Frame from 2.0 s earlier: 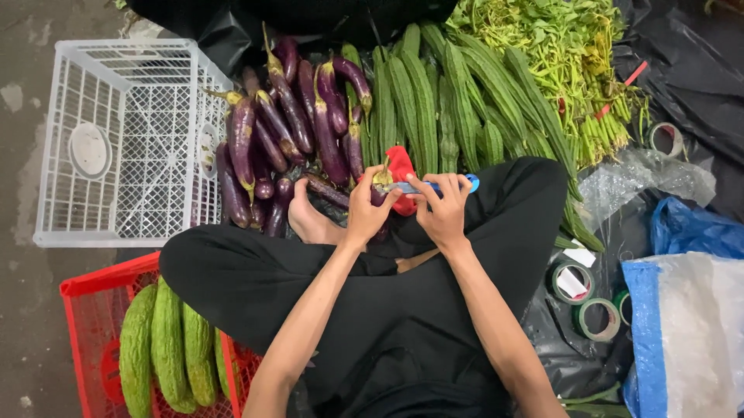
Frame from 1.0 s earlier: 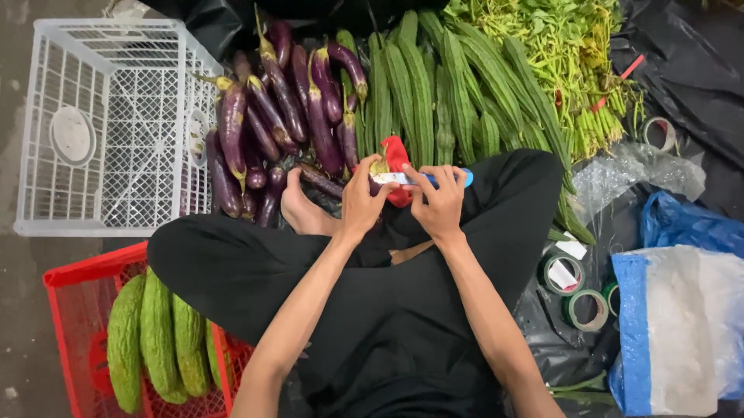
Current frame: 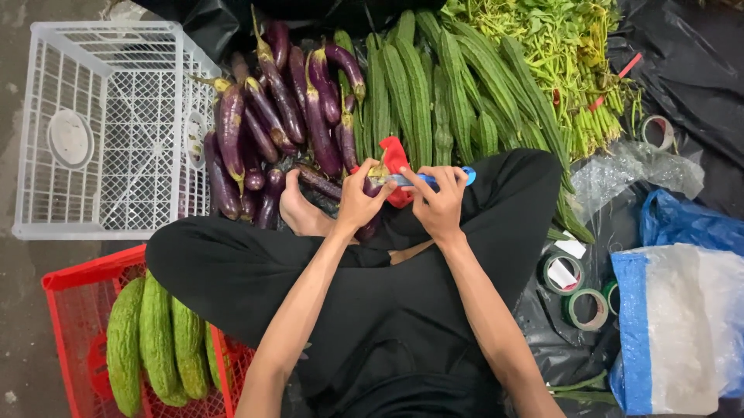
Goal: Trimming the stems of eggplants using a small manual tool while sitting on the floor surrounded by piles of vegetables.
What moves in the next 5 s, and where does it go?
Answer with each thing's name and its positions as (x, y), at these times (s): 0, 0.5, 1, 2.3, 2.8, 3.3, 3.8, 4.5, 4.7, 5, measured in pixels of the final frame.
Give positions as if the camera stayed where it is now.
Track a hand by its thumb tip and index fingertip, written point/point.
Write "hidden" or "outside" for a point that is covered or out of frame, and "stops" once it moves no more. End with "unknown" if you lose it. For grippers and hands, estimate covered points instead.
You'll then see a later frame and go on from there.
blue utility knife: (425, 179) (429, 177) (408, 177) (398, 187) (398, 190) (452, 156) (433, 147) (431, 197) (434, 174) (412, 181)
left hand: (400, 183)/(384, 170) (378, 170)/(385, 171) (343, 180)/(393, 171) (333, 172)/(375, 173) (334, 172)/(374, 164) (330, 154)/(357, 155) (352, 155)/(372, 156) (366, 163)/(379, 163) (361, 165)/(372, 167) (380, 162)/(381, 163)
right hand: (411, 174)/(399, 166) (430, 175)/(423, 163) (409, 176)/(406, 173) (393, 193)/(393, 181) (397, 191)/(396, 188) (444, 168)/(446, 138) (437, 157)/(435, 154) (418, 171)/(420, 156) (402, 191)/(430, 140) (415, 188)/(411, 158)

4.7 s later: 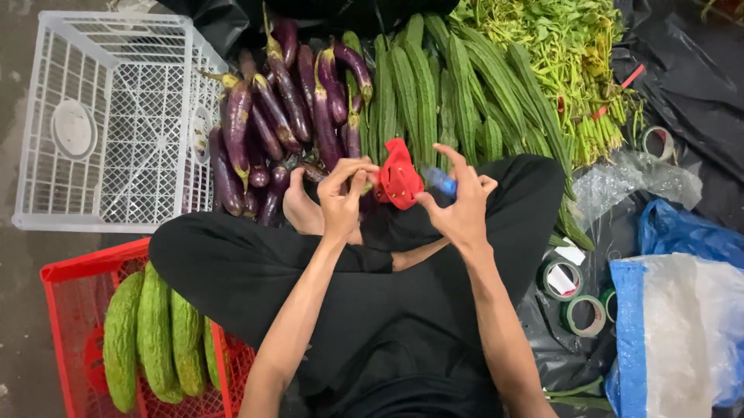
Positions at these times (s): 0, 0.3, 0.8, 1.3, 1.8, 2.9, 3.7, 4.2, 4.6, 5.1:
purple eggplant: (367, 200) (372, 196) (371, 195) (372, 194) (373, 192) (375, 187) (377, 183) (375, 181) (372, 173) (373, 157)
blue utility knife: (439, 180) (415, 188) (392, 173) (391, 171) (396, 172) (410, 164) (474, 154) (478, 155) (483, 153) (480, 170)
left hand: (367, 169)/(377, 171) (384, 166)/(386, 167) (377, 164)/(376, 163) (376, 165)/(372, 164) (379, 164)/(375, 164) (362, 157)/(364, 162) (371, 159)/(372, 157) (364, 152)/(366, 149) (390, 180)/(367, 138) (385, 169)/(359, 147)
right hand: (407, 196)/(436, 146) (419, 193)/(417, 163) (395, 178)/(420, 177) (399, 179)/(424, 180) (395, 179)/(422, 179) (394, 177)/(419, 172) (465, 171)/(464, 136) (462, 159)/(458, 143) (469, 173)/(490, 120) (398, 193)/(409, 182)

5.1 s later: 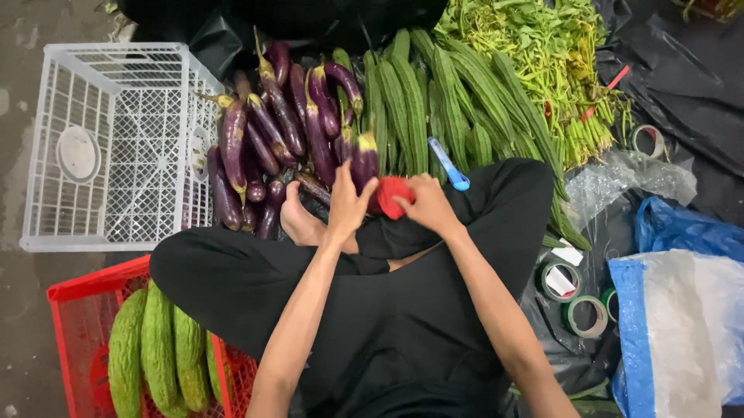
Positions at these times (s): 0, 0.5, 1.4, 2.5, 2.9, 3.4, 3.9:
purple eggplant: (365, 168) (354, 163) (383, 201) (361, 175) (378, 182) (395, 184) (402, 208)
red cloth: (393, 196) (418, 177) (393, 155) (363, 213) (383, 220) (427, 216) (425, 213)
left hand: (378, 179)/(352, 160) (353, 170)/(349, 152) (403, 230)/(397, 214) (326, 185)/(366, 161) (359, 191)/(377, 178) (379, 185)/(391, 167) (417, 241)/(392, 192)
right hand: (392, 203)/(403, 191) (430, 172)/(440, 151) (375, 139)/(396, 154) (355, 242)/(355, 198) (372, 230)/(394, 191) (411, 212)/(421, 186) (435, 216)/(442, 186)

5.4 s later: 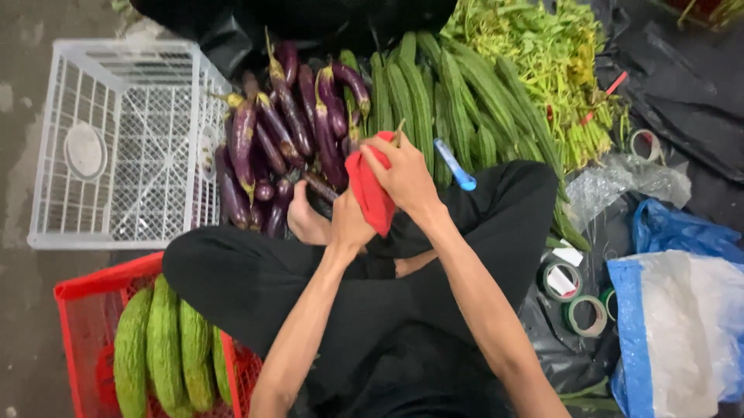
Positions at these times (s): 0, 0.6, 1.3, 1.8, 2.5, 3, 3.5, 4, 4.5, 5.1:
purple eggplant: (370, 200) (370, 197) (382, 232) (368, 233) (392, 226) (362, 175) (398, 199) (393, 204) (398, 214) (405, 230)
red cloth: (370, 186) (379, 169) (397, 201) (384, 208) (434, 233) (438, 196) (428, 201) (409, 219) (427, 202) (436, 207)
left hand: (390, 204)/(371, 181) (395, 206)/(365, 173) (386, 242)/(391, 230) (346, 241)/(385, 240) (394, 254)/(393, 219) (376, 205)/(367, 185) (406, 229)/(400, 204) (403, 229)/(395, 210) (407, 232)/(403, 229) (412, 248)/(412, 241)
right hand: (363, 154)/(360, 147) (375, 148)/(382, 114) (401, 192)/(389, 182) (397, 218)/(377, 190) (396, 201)/(413, 192) (473, 169)/(485, 144) (430, 194)/(436, 176) (415, 197)/(408, 188) (427, 188)/(432, 181) (426, 199)/(425, 186)

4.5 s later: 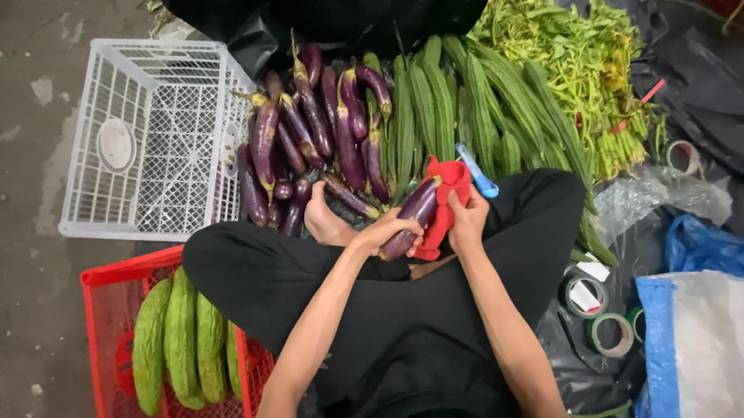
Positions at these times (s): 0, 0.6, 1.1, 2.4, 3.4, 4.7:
purple eggplant: (415, 214) (421, 230) (434, 212) (423, 204) (423, 205) (420, 196)
red cloth: (445, 203) (454, 209) (466, 188) (455, 186) (459, 185) (447, 210)
left hand: (423, 232)/(420, 229) (428, 248)/(428, 241) (440, 242)/(430, 225) (431, 235)/(419, 210) (428, 231)/(414, 207) (431, 234)/(423, 203)
right hand: (447, 189)/(452, 182) (445, 200)/(444, 187) (447, 182)/(454, 184) (439, 183)/(443, 190) (443, 181)/(439, 165) (454, 185)/(488, 165)

